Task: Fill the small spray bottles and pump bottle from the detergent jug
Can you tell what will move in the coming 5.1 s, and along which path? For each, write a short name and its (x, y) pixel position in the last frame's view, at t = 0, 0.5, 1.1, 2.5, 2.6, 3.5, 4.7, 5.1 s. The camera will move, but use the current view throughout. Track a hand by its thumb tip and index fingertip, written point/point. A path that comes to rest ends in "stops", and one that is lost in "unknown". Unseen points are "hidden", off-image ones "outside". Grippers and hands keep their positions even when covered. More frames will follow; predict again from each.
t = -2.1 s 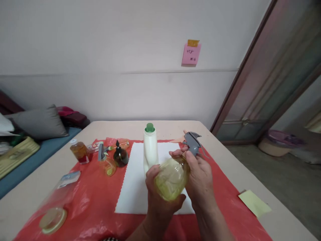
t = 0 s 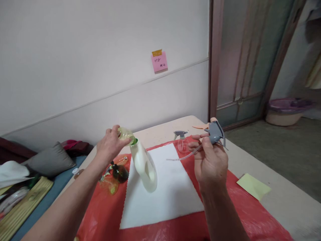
yellow translucent spray bottle body: (123, 136) (125, 130) (135, 170) (143, 179) (142, 180) (144, 183) (144, 183) (138, 187)
gray spray head with peach trigger: (215, 132) (208, 133) (200, 133) (152, 150) (151, 151) (153, 149) (147, 162) (142, 163)
left hand: (130, 137)/(120, 128) (130, 128)/(123, 123) (136, 178)/(127, 167) (147, 192)/(134, 170) (147, 192)/(134, 170) (147, 195)/(144, 175) (152, 195)/(134, 175) (144, 196)/(137, 175)
right hand: (204, 136)/(201, 136) (198, 137)/(199, 135) (191, 138)/(190, 136) (147, 160)/(146, 157) (146, 160)/(145, 159) (152, 157)/(150, 158) (140, 170)/(140, 167) (139, 172)/(136, 168)

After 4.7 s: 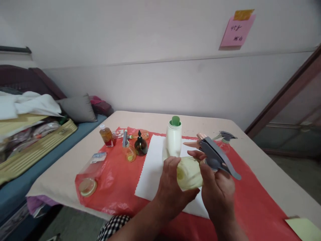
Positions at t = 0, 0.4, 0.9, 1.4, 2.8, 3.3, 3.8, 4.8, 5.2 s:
yellow translucent spray bottle body: (189, 173) (179, 173) (176, 171) (181, 174) (177, 168) (177, 168) (181, 173) (175, 168) (176, 167)
gray spray head with peach trigger: (215, 155) (199, 152) (195, 159) (198, 155) (199, 152) (190, 148) (197, 153) (203, 154) (204, 154)
left hand: (195, 189)/(180, 160) (187, 187)/(179, 160) (180, 177)/(173, 159) (185, 182)/(181, 161) (182, 182)/(169, 155) (183, 185)/(171, 155) (188, 191)/(180, 155) (179, 182)/(169, 155) (173, 178)/(170, 155)
right hand: (203, 161)/(194, 156) (192, 160)/(185, 154) (181, 163)/(184, 151) (185, 159)/(180, 158) (189, 157)/(184, 156) (193, 157)/(193, 146) (195, 159)/(192, 148) (189, 158)/(200, 143) (189, 160)/(197, 144)

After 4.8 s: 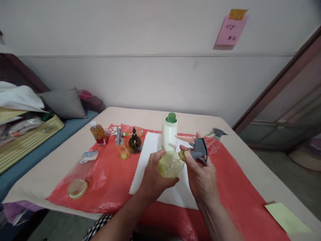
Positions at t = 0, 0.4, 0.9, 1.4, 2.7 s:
yellow translucent spray bottle body: (171, 165) (171, 164) (168, 161) (173, 169) (179, 163)
gray spray head with peach trigger: (200, 150) (200, 151) (200, 152) (204, 153) (212, 145)
left hand: (175, 178)/(165, 152) (169, 174)/(167, 152) (166, 167)/(167, 151) (161, 153)/(167, 155) (177, 182)/(181, 164)
right hand: (185, 155)/(196, 139) (185, 156)/(193, 141) (184, 157)/(189, 149) (188, 159)/(194, 145) (200, 150)/(200, 148)

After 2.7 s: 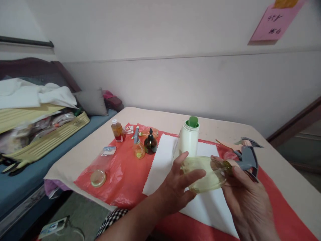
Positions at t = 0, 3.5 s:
yellow translucent spray bottle body: (205, 173) (155, 160)
gray spray head with peach trigger: (247, 159) (150, 148)
left hand: (199, 194)/(206, 174) (188, 171)/(187, 177)
right hand: (230, 162)/(230, 160) (246, 143)/(249, 142)

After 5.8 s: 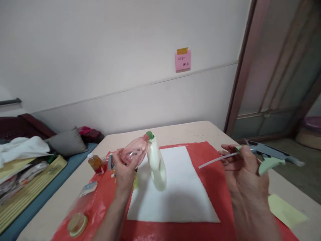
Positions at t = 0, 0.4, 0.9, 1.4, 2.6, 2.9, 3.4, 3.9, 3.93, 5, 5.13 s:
pink translucent spray bottle body: hidden (136, 142) (141, 138) (146, 128) (134, 143) (128, 151) (123, 154) (133, 164) (136, 165) (143, 192) (143, 190)
gray spray head with green trigger: (266, 154) (272, 155) (281, 155) (286, 157) (245, 153) (232, 152) (204, 154) (204, 155) (204, 155) (184, 168) (185, 168)
right hand: (241, 146)/(234, 147) (245, 146)/(238, 149) (254, 146)/(244, 149) (257, 147)/(247, 149) (226, 147)/(221, 149) (215, 148)/(212, 150) (193, 152)/(196, 154) (192, 153)/(198, 156) (192, 153)/(198, 156) (189, 172)/(191, 171) (191, 172)/(192, 172)

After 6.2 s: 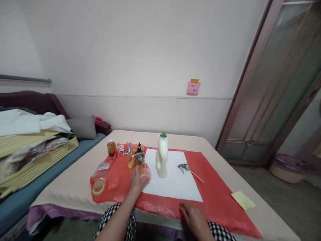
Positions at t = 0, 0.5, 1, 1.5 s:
gray spray head with green trigger: (183, 167) (183, 167) (183, 167) (188, 156)
left hand: (147, 177)/(141, 166) (146, 182)/(146, 186) (149, 178)/(141, 167) (150, 179)/(146, 169)
right hand: (182, 206)/(179, 206) (186, 188)/(185, 188) (183, 166)/(185, 165) (185, 156)/(187, 155)

